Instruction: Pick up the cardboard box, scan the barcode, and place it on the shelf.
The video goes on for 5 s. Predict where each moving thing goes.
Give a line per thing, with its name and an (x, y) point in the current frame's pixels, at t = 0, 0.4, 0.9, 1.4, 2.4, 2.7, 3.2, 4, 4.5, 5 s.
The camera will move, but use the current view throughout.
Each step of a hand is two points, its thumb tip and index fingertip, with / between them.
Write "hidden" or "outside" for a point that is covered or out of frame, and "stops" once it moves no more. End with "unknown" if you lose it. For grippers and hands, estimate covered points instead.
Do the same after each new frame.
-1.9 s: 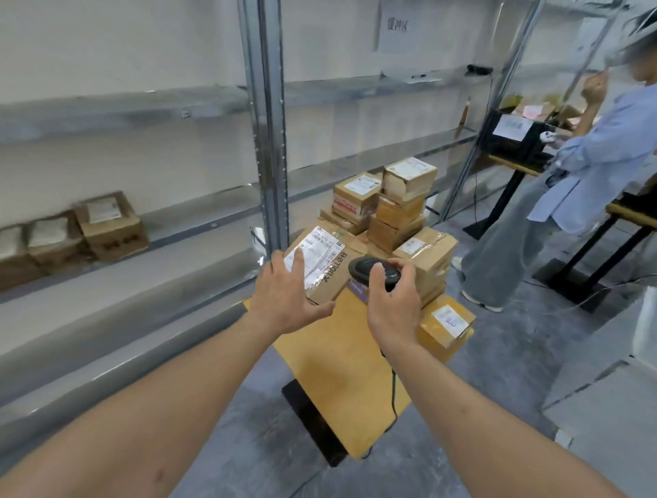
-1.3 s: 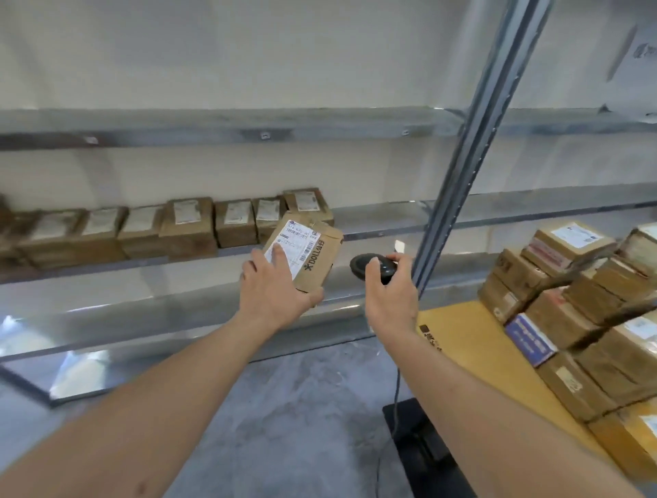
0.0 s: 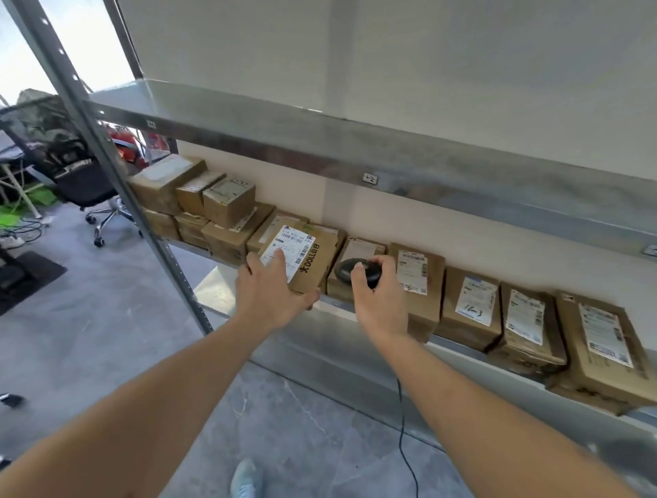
black corded barcode scanner: (356, 271) (294, 231) (288, 220) (299, 216) (329, 270) (405, 427) hidden hidden hidden hidden
flat brown box with black lettering: (298, 257) (245, 208) (244, 200) (250, 197) (235, 210) (235, 210) hidden hidden hidden hidden
left hand: (322, 288)/(277, 251) (269, 240)/(242, 215) (263, 229)/(249, 219) (269, 225)/(258, 221) (293, 267)/(318, 250) (345, 380)/(382, 352) unknown
right hand: (359, 263)/(366, 262) (294, 223)/(304, 225) (290, 213)/(302, 215) (300, 208)/(308, 212) (334, 262)/(348, 275) (416, 433)/(439, 454) unknown

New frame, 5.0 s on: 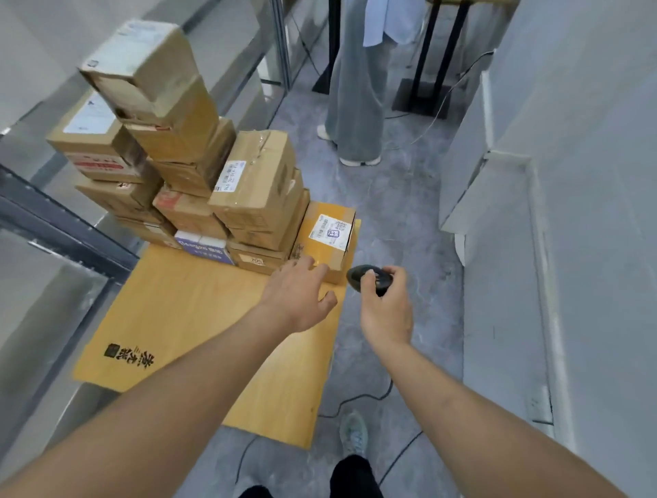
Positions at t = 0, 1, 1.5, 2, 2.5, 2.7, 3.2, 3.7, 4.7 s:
black corded barcode scanner: (368, 278) (374, 264) (379, 265) (386, 270) (394, 285) (374, 303) (230, 432) outside hidden
orange cardboard box: (326, 238) (338, 242) (340, 248) (350, 246) (344, 271) (328, 293) (210, 354) outside hidden
left hand: (334, 291)/(325, 268) (346, 274)/(342, 253) (342, 271)/(319, 253) (340, 261)/(326, 228) (321, 287)/(319, 248) (301, 311)/(299, 268) (147, 409)/(121, 354) outside unknown
right hand: (374, 271)/(382, 272) (375, 256)/(386, 260) (378, 258)/(390, 262) (382, 262)/(394, 267) (401, 278)/(411, 279) (383, 298)/(392, 292) (236, 436)/(254, 396) outside unknown

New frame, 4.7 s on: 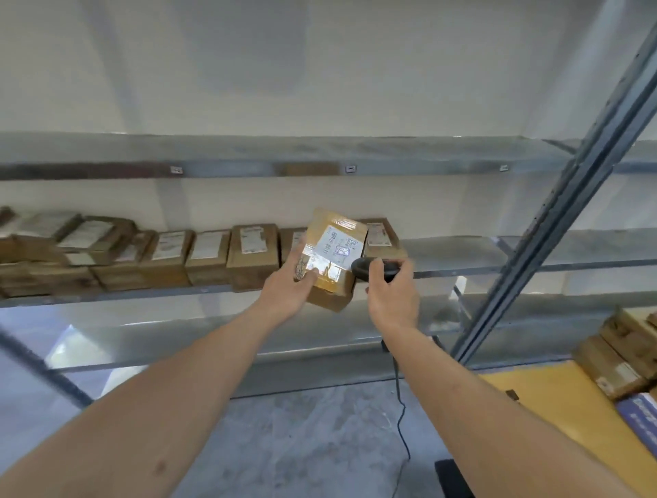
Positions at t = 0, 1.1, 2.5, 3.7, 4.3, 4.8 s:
black corded barcode scanner: (372, 269) (195, 219) (187, 224) (576, 378) outside outside
orange cardboard box: (333, 257) (156, 218) (122, 219) hidden hidden hidden
left hand: (315, 269)/(302, 234) (140, 228)/(126, 209) (165, 229)/(172, 224) (516, 341)/(518, 323) outside outside
right hand: (377, 260)/(384, 264) (195, 211)/(206, 217) (186, 215)/(198, 222) (601, 371)/(610, 387) outside outside

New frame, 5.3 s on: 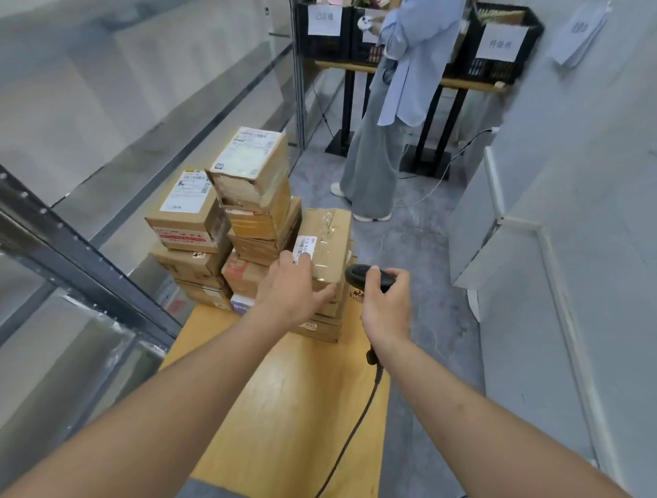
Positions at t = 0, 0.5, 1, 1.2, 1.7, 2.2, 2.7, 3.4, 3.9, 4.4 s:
black corded barcode scanner: (368, 277) (370, 282) (325, 308) (274, 342) outside outside outside outside outside outside
taped brown box with small barcode label: (321, 246) (329, 251) (306, 302) (261, 337) (64, 440) outside outside outside outside outside
left hand: (335, 284)/(306, 269) (344, 292)/(293, 255) (290, 366)/(271, 281) (235, 407)/(228, 317) outside outside outside outside outside outside
right hand: (377, 266)/(379, 274) (378, 271)/(379, 276) (333, 296)/(336, 299) (278, 329)/(287, 328) (9, 497)/(37, 482) outside outside outside outside outside

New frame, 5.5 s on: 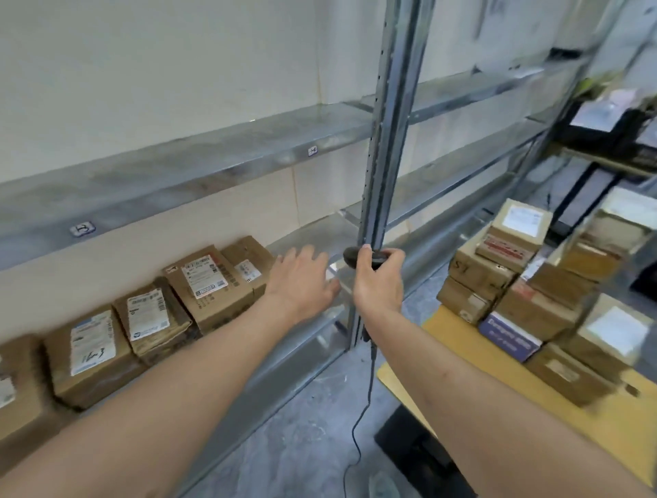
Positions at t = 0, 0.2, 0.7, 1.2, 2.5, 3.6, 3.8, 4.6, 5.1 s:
black corded barcode scanner: (363, 258) (422, 285) (651, 388) outside outside outside outside (436, 403) (203, 355)
small brown box with large white label: (608, 337) (608, 337) (608, 337) (608, 337) (622, 329) outside outside (354, 372) (124, 366)
left hand: (337, 276)/(323, 264) (389, 296)/(371, 277) (602, 382)/(563, 345) outside (644, 370)/(608, 315) outside outside (387, 433)/(331, 353) (177, 412)/(121, 359)
right hand: (372, 244)/(378, 256) (434, 271)/(440, 284) outside outside outside outside outside (452, 388)/(455, 392) (204, 343)/(225, 336)

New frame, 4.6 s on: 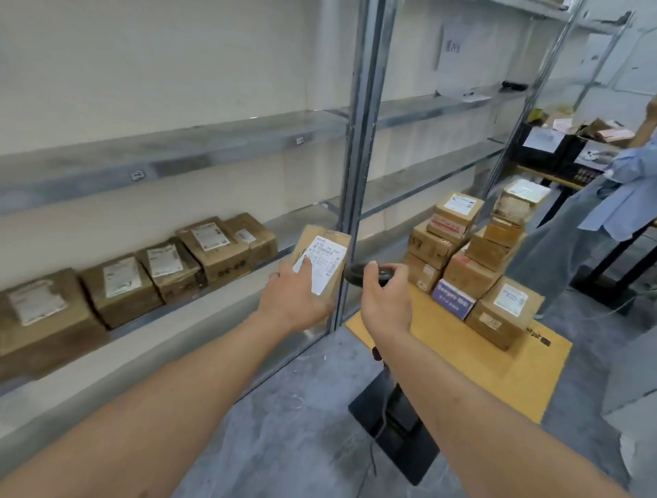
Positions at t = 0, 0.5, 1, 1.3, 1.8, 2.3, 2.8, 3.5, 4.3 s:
black corded barcode scanner: (366, 274) (224, 248) (116, 245) (44, 264) outside outside outside outside (221, 394)
small brown box with large white label: (319, 261) (173, 249) (54, 263) outside outside outside outside outside hidden
left hand: (338, 298)/(306, 258) (205, 282)/(167, 253) (101, 289)/(46, 276) (25, 305)/outside outside outside outside outside (175, 402)/(190, 346)
right hand: (375, 262)/(379, 270) (226, 237)/(238, 239) (116, 235)/(130, 236) (39, 252)/(60, 253) outside outside outside outside (227, 382)/(255, 383)

